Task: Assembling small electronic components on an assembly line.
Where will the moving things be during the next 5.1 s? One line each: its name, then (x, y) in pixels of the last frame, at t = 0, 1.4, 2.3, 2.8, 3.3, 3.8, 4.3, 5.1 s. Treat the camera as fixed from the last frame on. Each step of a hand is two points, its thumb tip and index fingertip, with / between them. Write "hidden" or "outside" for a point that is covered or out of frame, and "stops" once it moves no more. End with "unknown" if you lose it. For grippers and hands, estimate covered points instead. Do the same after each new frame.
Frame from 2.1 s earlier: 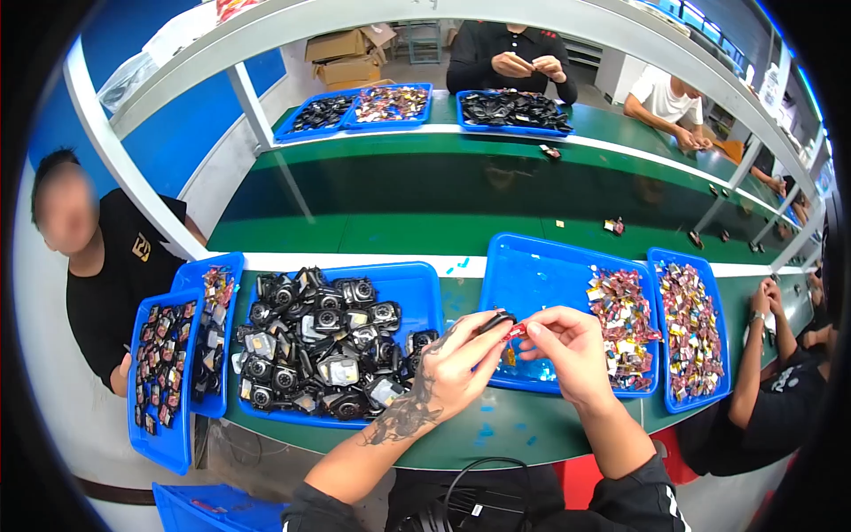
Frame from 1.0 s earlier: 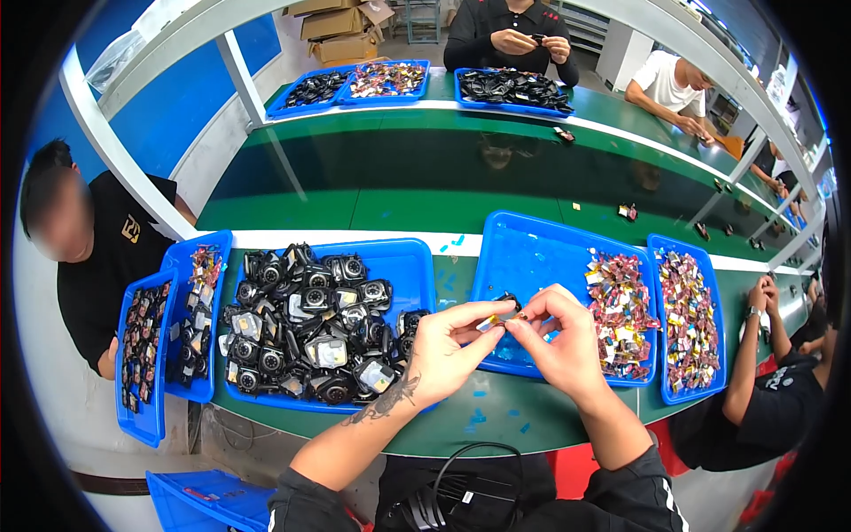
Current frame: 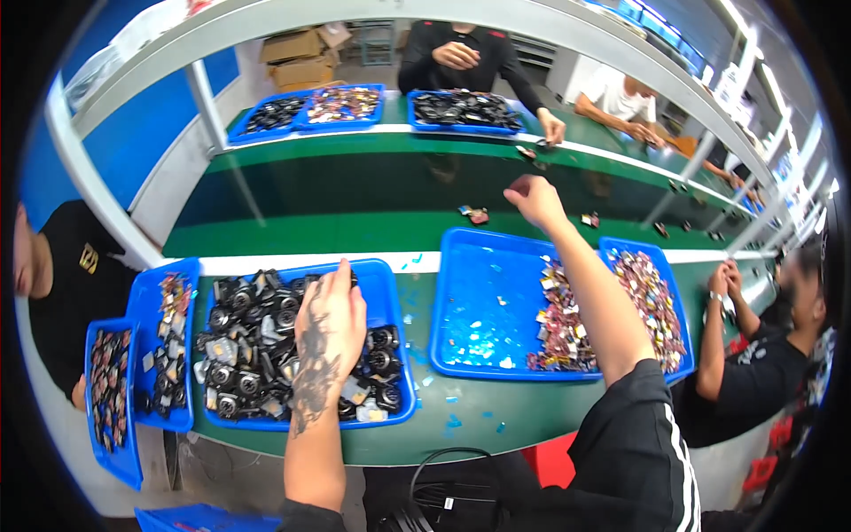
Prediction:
black camera housing: hidden (464, 332) (446, 325) (441, 322) (485, 320) (462, 314) (462, 315) (466, 323)
red circuit board with battery: hidden hidden (477, 341) (513, 330) (488, 346) (487, 339) (464, 346) (459, 354)
left hand: (354, 291)/(344, 262) (483, 353)/(484, 342) (470, 333)/(471, 331) (451, 335)/(442, 294) (474, 342)/(468, 306) (433, 310)/(454, 298) (444, 321)/(452, 301) (445, 327)/(452, 308)
right hand: (507, 193)/(515, 193) (494, 329)/(490, 322) (513, 307)/(511, 295) (513, 311)/(513, 306) (482, 320)/(482, 319) (490, 328)/(492, 317) (471, 330)/(471, 322) (470, 324)/(490, 310)

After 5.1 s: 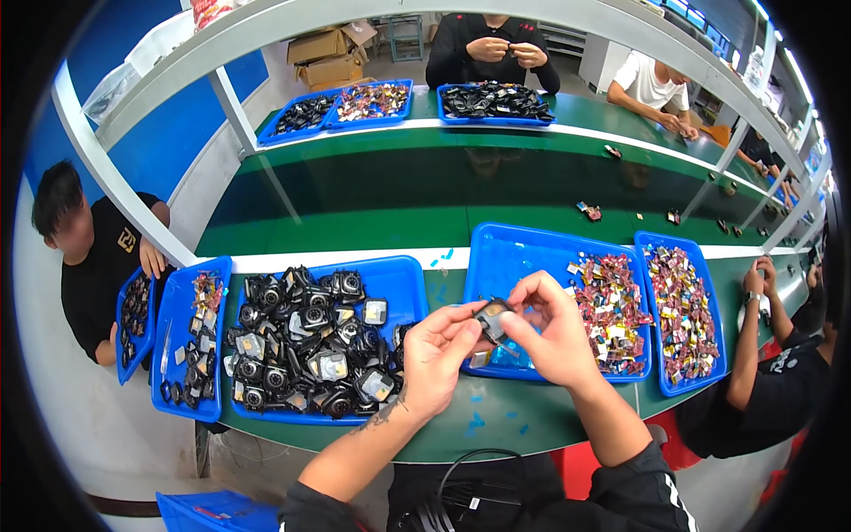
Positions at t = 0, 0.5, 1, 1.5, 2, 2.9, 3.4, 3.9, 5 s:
black camera housing: (493, 319) (490, 323) (483, 316) (474, 307) (491, 316) (504, 343) (495, 325) (500, 324) (508, 212)
red circuit board with battery: (485, 351) (503, 340) (498, 340) (493, 332) (504, 336) (507, 343) (498, 339) (495, 336) (503, 212)
left hand: (472, 322)/(480, 303) (480, 337)/(501, 322) (475, 336)/(493, 318) (475, 331)/(488, 319) (483, 344)/(501, 319) (501, 355)/(506, 343) (501, 352)/(505, 323) (498, 349)/(503, 316) (358, 364)/(357, 333)
right hand: (498, 320)/(518, 306) (514, 334)/(516, 332) (511, 348)/(516, 310) (549, 320)/(544, 301) (522, 321)/(515, 326) (524, 336)/(529, 344) (516, 337)/(521, 332) (510, 333)/(524, 324) (557, 243)/(557, 240)

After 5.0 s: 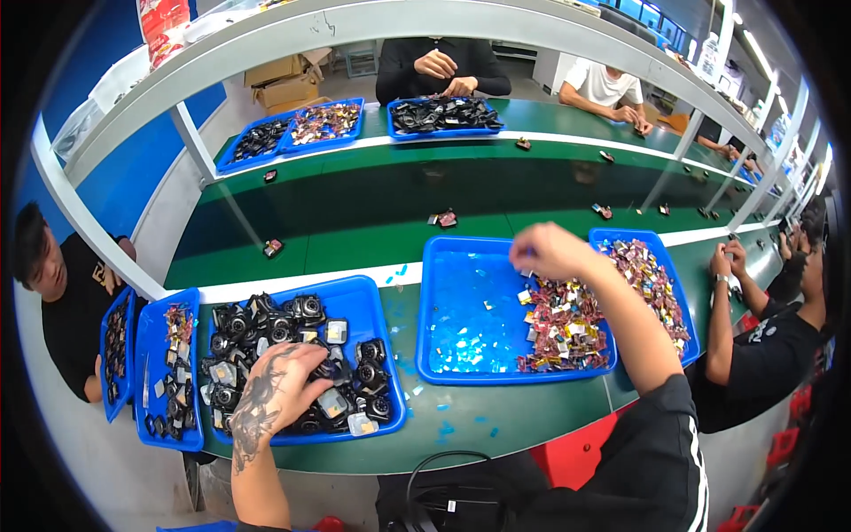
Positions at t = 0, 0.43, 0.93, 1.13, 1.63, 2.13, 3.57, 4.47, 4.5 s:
black camera housing: (328, 370) (420, 342) (419, 325) (423, 327) (432, 368) (405, 337) (433, 334) (443, 347) (443, 343)
red circuit board with battery: hidden (532, 278) (443, 361) (455, 351) (453, 362) (429, 350) (445, 367) hidden hidden
left hand: (327, 384)/(323, 355) (414, 335)/(416, 320) (443, 349)/(440, 340) (446, 350)/(443, 340) (442, 368)/(442, 363) (431, 350)/(432, 338) (427, 352)/(430, 321) (433, 363)/(441, 332) (431, 361)/(440, 331)
right hand: (514, 251)/(514, 248) (535, 282)/(533, 267) (450, 337)/(450, 332) (453, 334)/(452, 330) (450, 324)/(453, 331) (438, 344)/(431, 336) (447, 349)/(444, 339) (451, 351)/(461, 340) (450, 348)/(460, 335)

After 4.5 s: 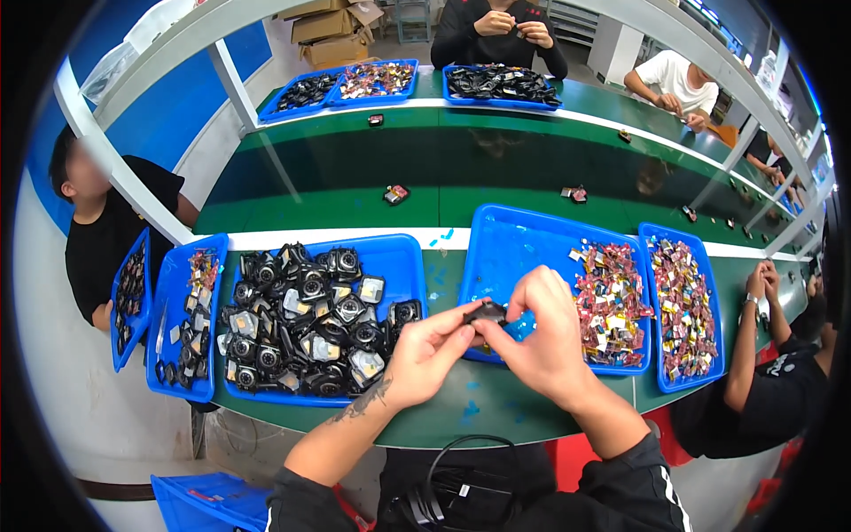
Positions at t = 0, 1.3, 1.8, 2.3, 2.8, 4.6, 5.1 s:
black camera housing: (485, 314) (451, 321) (464, 318) (477, 308) (475, 309) (427, 206) (427, 206)
red circuit board with battery: hidden (461, 348) (475, 338) (480, 331) (478, 332) (422, 207) (422, 207)
left hand: (471, 332)/(483, 301) (458, 344)/(460, 338) (472, 342)/(480, 328) (476, 336)/(481, 303) (475, 336)/(480, 304) unknown
right hand: (492, 321)/(506, 307) (481, 326)/(480, 331) (487, 332)/(495, 307) (495, 320)/(508, 304) (490, 324)/(507, 313) (389, 238)/(394, 228) (389, 258)/(398, 258)

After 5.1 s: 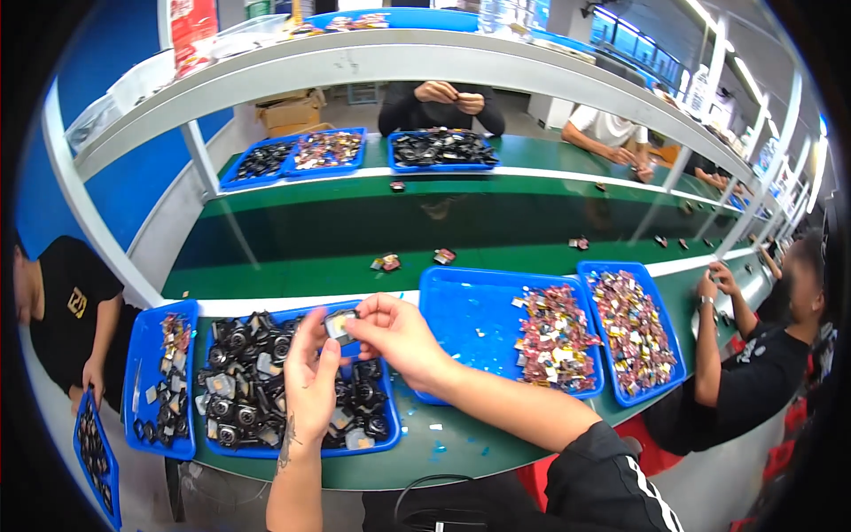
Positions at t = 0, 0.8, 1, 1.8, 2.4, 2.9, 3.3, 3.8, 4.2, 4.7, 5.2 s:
black camera housing: (340, 326) (404, 309) (406, 304) (441, 342) (416, 348) (405, 353) (390, 349) (395, 348) (417, 345) (437, 346) (439, 349)
red circuit board with battery: hidden hidden hidden hidden (445, 372) (439, 373) (424, 359) (448, 362) (445, 368) (436, 373) (438, 377)
left hand: (326, 339)/(317, 311) (403, 303)/(405, 298) (412, 303)/(418, 295) (466, 368)/(461, 364) (443, 370)/(440, 360) (436, 373)/(433, 363) (424, 359)/(420, 353) (401, 345)/(399, 327) (415, 350)/(420, 326) (431, 364)/(436, 336) (430, 367)/(436, 339)
right hand: (348, 321)/(357, 321) (552, 308)/(557, 291) unknown

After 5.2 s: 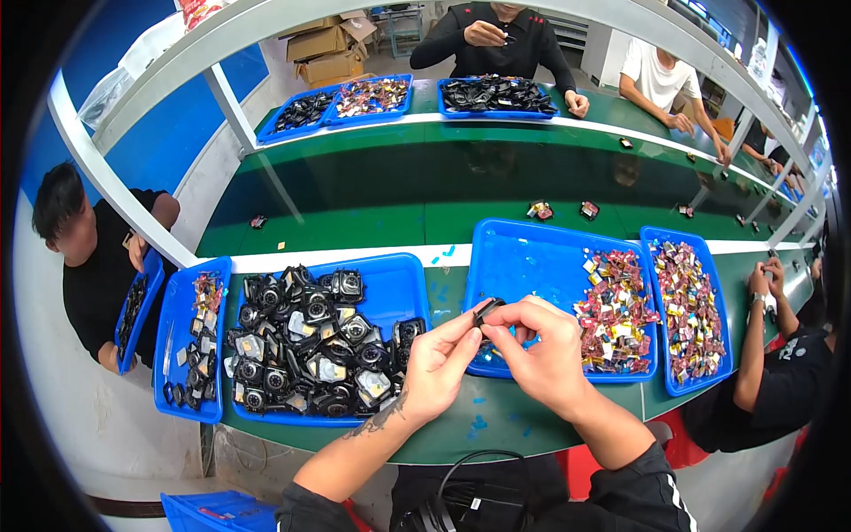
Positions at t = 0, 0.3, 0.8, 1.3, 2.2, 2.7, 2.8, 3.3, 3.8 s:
black camera housing: (489, 314) (495, 320) (468, 313) (471, 310) (485, 339) (479, 351) (478, 341) (487, 319) (493, 321)
red circuit board with battery: (487, 346) (489, 349) (468, 345) (486, 346) (495, 363) (485, 332) (489, 329) stops
left hand: (478, 334)/(487, 301) (477, 331)/(492, 306) (453, 322)/(460, 288) (472, 337)/(483, 308) (486, 363)/(493, 345) (483, 350)/(488, 337) (485, 348)/(491, 327) (485, 340)/(489, 304) (490, 336)/(473, 283)
right hand: (491, 328)/(493, 322) (494, 328)/(532, 327) (459, 364)/(460, 348) (501, 342)/(509, 336) (505, 345)/(510, 348) (502, 340)/(513, 327) (498, 344)/(510, 323) (500, 333)/(518, 315) (500, 334)/(505, 301)

